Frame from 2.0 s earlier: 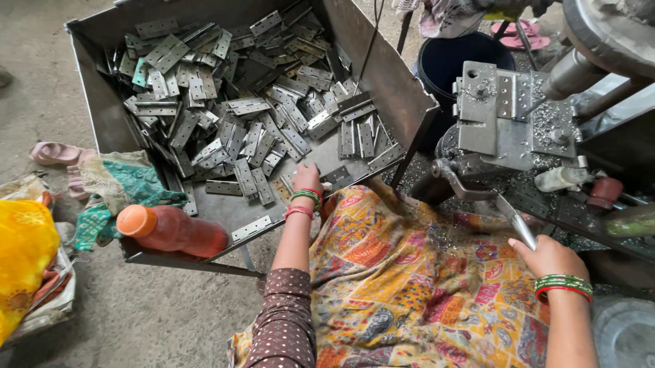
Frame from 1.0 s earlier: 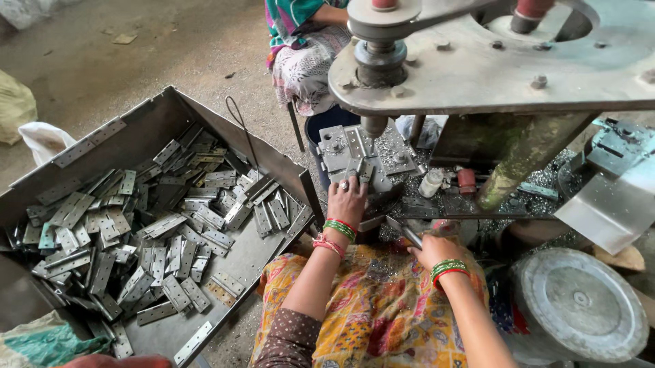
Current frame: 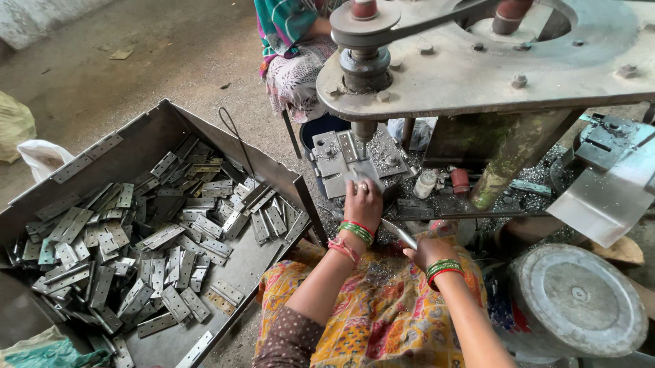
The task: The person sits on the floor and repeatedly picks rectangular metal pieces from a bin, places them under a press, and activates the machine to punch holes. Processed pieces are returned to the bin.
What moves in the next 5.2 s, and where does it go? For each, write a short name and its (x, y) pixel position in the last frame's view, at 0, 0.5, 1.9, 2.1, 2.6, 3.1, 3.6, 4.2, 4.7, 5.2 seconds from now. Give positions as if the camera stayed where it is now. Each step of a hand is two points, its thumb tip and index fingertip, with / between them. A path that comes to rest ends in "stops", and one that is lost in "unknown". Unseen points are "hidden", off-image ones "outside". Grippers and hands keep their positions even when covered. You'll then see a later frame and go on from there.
metal press lever handle: (393, 229) (389, 227) (394, 242) (394, 239) (396, 237) (396, 225) stops
steel hinge with holes: (362, 174) (355, 170) (346, 153) (345, 155) (343, 143) (379, 195) (344, 166) (361, 177) stops
left hand: (374, 195)/(371, 186) (367, 189)/(360, 186) (360, 175)/(356, 177) (357, 178)/(357, 179) (354, 171)/(355, 171) (378, 214)/(375, 209) (353, 175)/(350, 174) (360, 199)/(357, 182) (367, 203)/(366, 194) (365, 190)/(361, 184)
right hand: (405, 251)/(422, 249) (398, 246)/(418, 247) (406, 261)/(418, 262) (403, 258)/(418, 262) (404, 259)/(418, 264) (410, 219)/(423, 221) (412, 222)/(425, 225) (412, 222)/(422, 226) (410, 223)/(422, 227) (405, 229)/(420, 230)

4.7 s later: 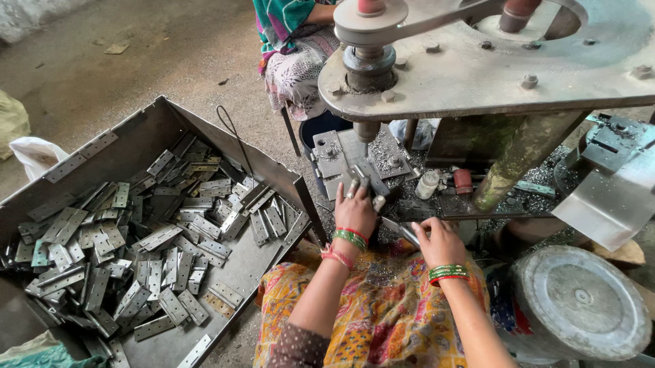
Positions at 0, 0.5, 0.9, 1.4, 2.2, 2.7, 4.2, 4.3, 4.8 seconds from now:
metal press lever handle: (396, 228) (395, 226) (396, 228) (398, 232) (400, 240) (398, 229) (410, 240) (409, 227) (414, 226)
steel hinge with holes: (366, 177) (366, 173) (364, 170) (363, 170) (360, 162) (357, 153) (353, 146) stops
rusty brown hinge: (223, 300) (223, 300) (223, 300) (223, 300) (223, 300) (223, 300) (223, 300) (223, 300) (214, 280)
left hand: (371, 203)/(369, 194) (368, 190)/(365, 183) (367, 188)/(363, 183) (365, 186)/(364, 184) (365, 183)/(363, 182) (361, 176)/(360, 174) (357, 201)/(358, 187) (329, 216)/(324, 205) (227, 274)/(219, 263)
right hand: (415, 223)/(426, 227) (409, 230)/(425, 231) (403, 248)/(423, 248) (404, 253)/(422, 252) (409, 261)/(425, 264) (407, 251)/(423, 248) (417, 261)/(436, 264) (416, 251)/(436, 252) (425, 248)/(448, 248)

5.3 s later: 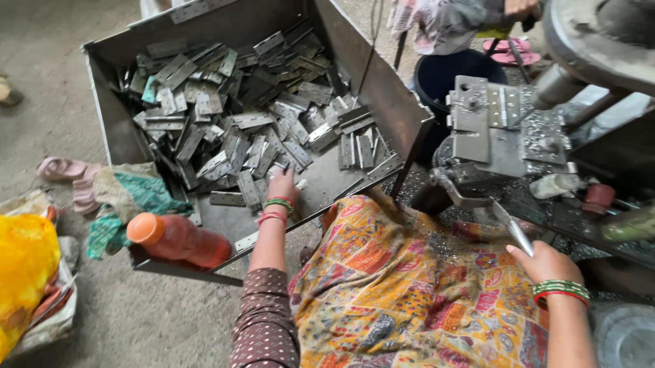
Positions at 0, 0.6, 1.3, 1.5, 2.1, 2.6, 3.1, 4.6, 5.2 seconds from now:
metal press lever handle: (508, 220) (495, 227) (497, 218) (495, 217) (489, 217) (489, 223) (487, 223) (479, 237) (526, 225)
steel hinge with holes: (504, 106) (504, 106) (504, 106) (500, 105) (496, 102) (496, 93) hidden hidden hidden
rusty brown hinge: (278, 172) (378, 141) (515, 156) (514, 142) (508, 139) (505, 131) (507, 122) (504, 115) (544, 183)
left hand: (293, 185)/(294, 170) (361, 153)/(376, 138) (487, 181)/(483, 174) (490, 166)/(486, 156) (491, 159)/(483, 154) (485, 153)/(481, 153) (486, 147)/(480, 148) (484, 145)/(480, 145) (507, 197)/(504, 189)
right hand: (510, 249)/(532, 260) (499, 253)/(515, 259) (501, 245)/(517, 251) (499, 244)/(512, 249) (496, 248)/(509, 253) (494, 248)/(506, 256) (490, 248)/(504, 251) (487, 264)/(496, 271) (546, 224)/(562, 229)

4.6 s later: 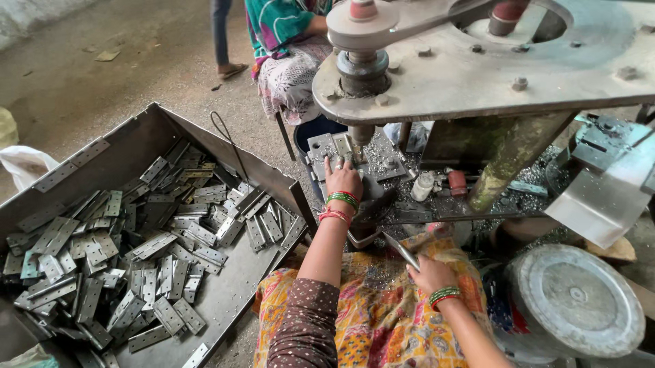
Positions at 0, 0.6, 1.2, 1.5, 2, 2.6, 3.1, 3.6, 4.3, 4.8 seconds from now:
metal press lever handle: (395, 244) (409, 222) (404, 227) (404, 228) (398, 226) (393, 231) (394, 238) (396, 231) (395, 238) (402, 228)
rusty brown hinge: (348, 148) (382, 189) (347, 160) (347, 170) (358, 170) (355, 169) (355, 165) (350, 145) (355, 147) (355, 147)
left hand: (353, 173)/(353, 174) (378, 207)/(375, 201) (352, 169)/(349, 165) (342, 188)/(338, 176) (372, 187)/(362, 176) (361, 187)/(359, 183) (359, 186)/(358, 185) (358, 175)/(356, 177) (340, 207)/(340, 192) (189, 302)/(164, 310)
right hand: (410, 264)/(421, 267) (418, 214)/(432, 213) (419, 218)/(432, 217) (419, 218)/(429, 218) (414, 220)/(425, 223) (409, 254)/(419, 253) (404, 257)/(422, 259) (405, 258)/(416, 259) (412, 261)/(426, 262) (419, 247)/(439, 246)

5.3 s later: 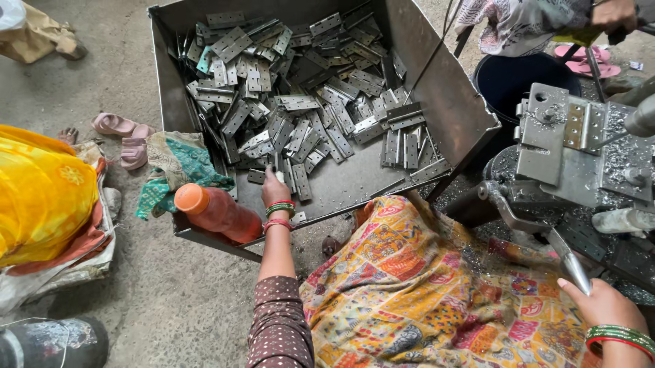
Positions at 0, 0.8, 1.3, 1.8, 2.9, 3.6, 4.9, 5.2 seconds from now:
metal press lever handle: (563, 251) (574, 258) (579, 264) (629, 271) outside (646, 282) (575, 275) (587, 275)
rusty brown hinge: (583, 126) (583, 126) (583, 126) (583, 126) (583, 126) (583, 126) (575, 123) (576, 115)
dark steel hinge: (276, 168) (549, 124) (564, 174) (595, 238) (603, 287) (615, 182) (590, 173) (592, 161)
left hand: (277, 180)/(270, 168) (508, 148)/(531, 130) (523, 184)/(550, 169) (567, 252)/(569, 221) (601, 333)/(620, 287) (609, 216)/(623, 203) (577, 196)/(569, 188) (580, 183)/(573, 177)
right hand: (561, 283)/(585, 298) (557, 287)/(572, 297) (553, 282)/(572, 291) (595, 275)/(609, 267) (633, 287)/(617, 276) (632, 276)/(627, 277) (548, 301)/(558, 303) (560, 299)/(569, 312)

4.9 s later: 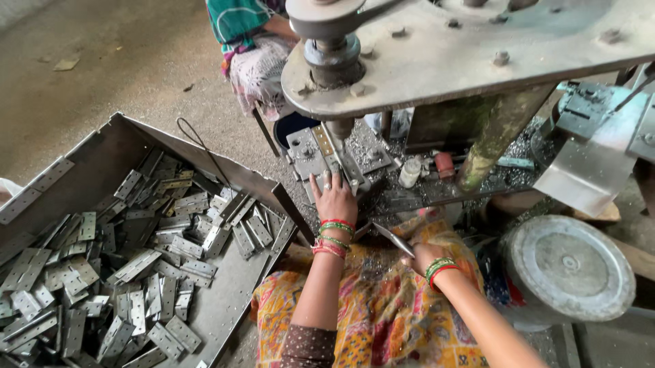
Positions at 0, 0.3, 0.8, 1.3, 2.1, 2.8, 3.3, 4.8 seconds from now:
metal press lever handle: (387, 234) (387, 231) (386, 223) (384, 220) (395, 217) (389, 224) (386, 222) (379, 223)
dark steel hinge: (344, 168) (339, 160) (335, 152) (330, 143) (365, 185) (344, 176) (345, 175) (330, 152)
left hand: (348, 186)/(345, 183) (344, 177)/(342, 174) (341, 172)/(339, 169) (338, 170)/(337, 170) (366, 213)/(364, 207) (341, 181)/(340, 171) (349, 203)/(340, 181) (338, 177)/(338, 178)
right hand: (402, 258)/(411, 253) (403, 252)/(416, 256) (397, 246)/(414, 246) (395, 243)/(410, 239) (406, 204)/(416, 205) (405, 209)/(414, 210) (405, 208)/(414, 211) (400, 245)/(408, 240)

